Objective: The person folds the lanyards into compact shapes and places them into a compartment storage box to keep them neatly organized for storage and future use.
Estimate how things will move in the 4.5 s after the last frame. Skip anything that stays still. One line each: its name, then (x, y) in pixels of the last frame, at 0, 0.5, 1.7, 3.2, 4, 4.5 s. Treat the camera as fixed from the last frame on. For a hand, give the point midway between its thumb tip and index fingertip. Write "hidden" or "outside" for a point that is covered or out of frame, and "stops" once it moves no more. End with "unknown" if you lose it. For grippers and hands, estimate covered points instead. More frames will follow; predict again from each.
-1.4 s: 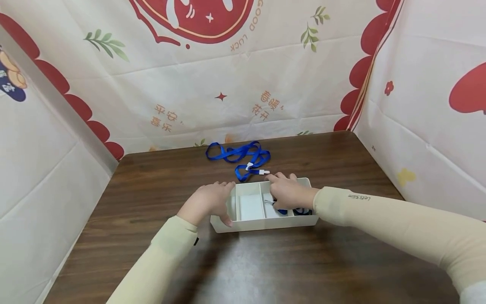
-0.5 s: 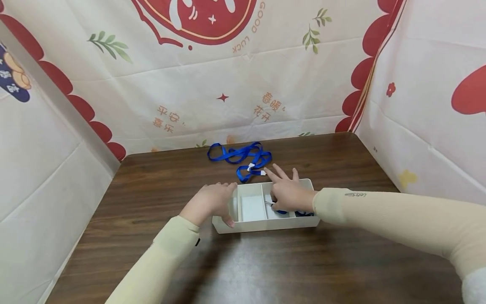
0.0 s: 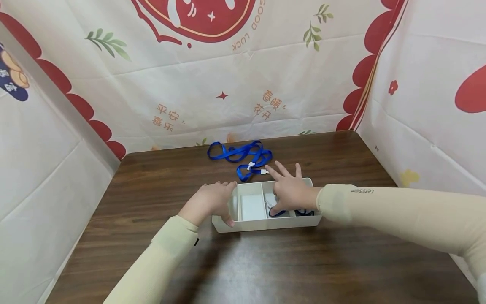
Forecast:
blue lanyard with white clip: (254, 164) (254, 164) (251, 165) (238, 100) (266, 141) (254, 162)
blue lanyard with white clip: (231, 152) (231, 152) (231, 152) (231, 152) (228, 159) (218, 162)
left hand: (243, 203) (243, 202) (259, 162) (233, 122) (232, 162) (228, 171)
right hand: (282, 211) (282, 182) (267, 164) (277, 62) (284, 112) (273, 147)

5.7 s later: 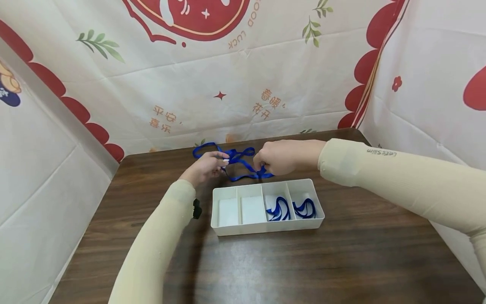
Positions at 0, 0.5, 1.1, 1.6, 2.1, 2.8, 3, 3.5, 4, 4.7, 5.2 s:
blue lanyard with white clip: (256, 171) (254, 169) (255, 160) (265, 154) (267, 170) (267, 167) (269, 168) (265, 163) (268, 164) (268, 167) (263, 165)
left hand: (236, 160) (238, 147) (269, 131) (265, 123) (265, 147) (261, 143) (257, 144) (243, 141) (249, 149) (264, 157) (264, 158)
right hand: (270, 170) (265, 155) (266, 122) (265, 122) (266, 158) (271, 162) (272, 162) (273, 165) (274, 161) (273, 159) (269, 166)

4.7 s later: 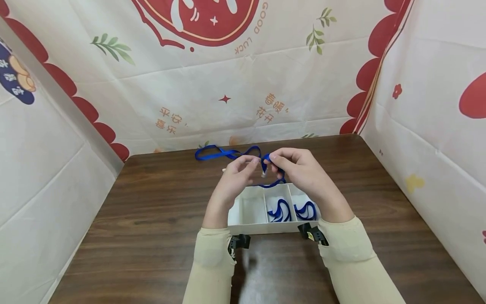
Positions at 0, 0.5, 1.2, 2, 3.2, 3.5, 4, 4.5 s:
blue lanyard with white clip: (271, 168) (266, 166) (268, 157) (270, 161) (280, 164) (279, 162) (277, 165) (277, 166)
left hand: (267, 158) (268, 160) (271, 160) (275, 161) (285, 170) (284, 167) (283, 154) (284, 159)
right hand: (276, 161) (272, 168) (279, 151) (287, 161) (279, 139) (281, 137) (276, 143) (277, 145)

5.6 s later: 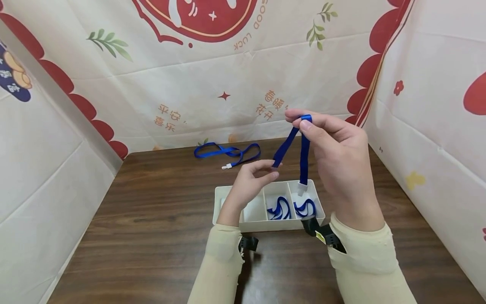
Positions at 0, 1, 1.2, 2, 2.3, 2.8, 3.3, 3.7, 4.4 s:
blue lanyard with white clip: (296, 142) (286, 155) (285, 161) (282, 165) (279, 162) (280, 164) (280, 164) (283, 166) (280, 163)
left hand: (286, 168) (294, 154) (293, 155) (292, 149) (279, 141) (284, 146) (286, 148) (292, 151) (284, 146)
right hand: (304, 119) (287, 128) (286, 127) (283, 131) (284, 131) (281, 132) stops

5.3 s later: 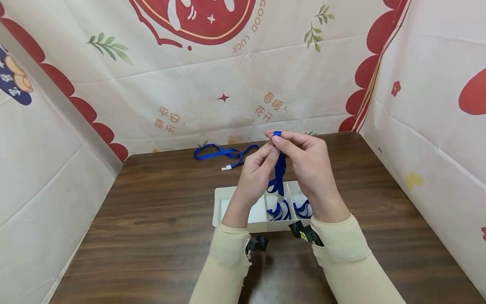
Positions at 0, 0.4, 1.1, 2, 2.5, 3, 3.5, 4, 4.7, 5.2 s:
blue lanyard with white clip: (279, 165) (280, 165) (281, 163) (277, 150) (275, 152) (256, 143) (253, 138) (245, 139) (249, 139) (243, 142)
left hand: (287, 156) (290, 158) (291, 158) (292, 147) (290, 150) (272, 136) (265, 131) (252, 128) (249, 126) (241, 126)
right hand: (280, 134) (280, 133) (279, 131) (275, 117) (276, 118) (278, 165) (271, 175) (265, 175) (307, 142) (285, 180)

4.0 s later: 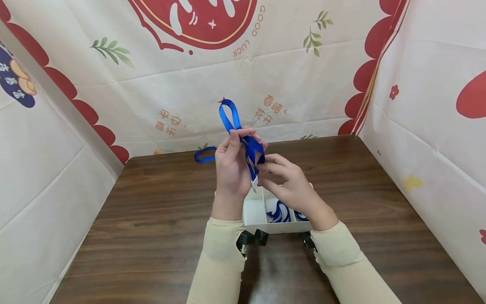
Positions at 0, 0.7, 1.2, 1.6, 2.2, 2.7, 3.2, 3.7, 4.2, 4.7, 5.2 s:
left hand: (252, 130) (249, 128) (241, 129) (240, 129) (239, 129) (237, 128) (237, 127) (237, 124) (233, 124) (241, 127) (237, 127)
right hand: (264, 177) (306, 145) (284, 182) (295, 154) (292, 168) (280, 178) (279, 177) (281, 169) (290, 160) (293, 165) (289, 165)

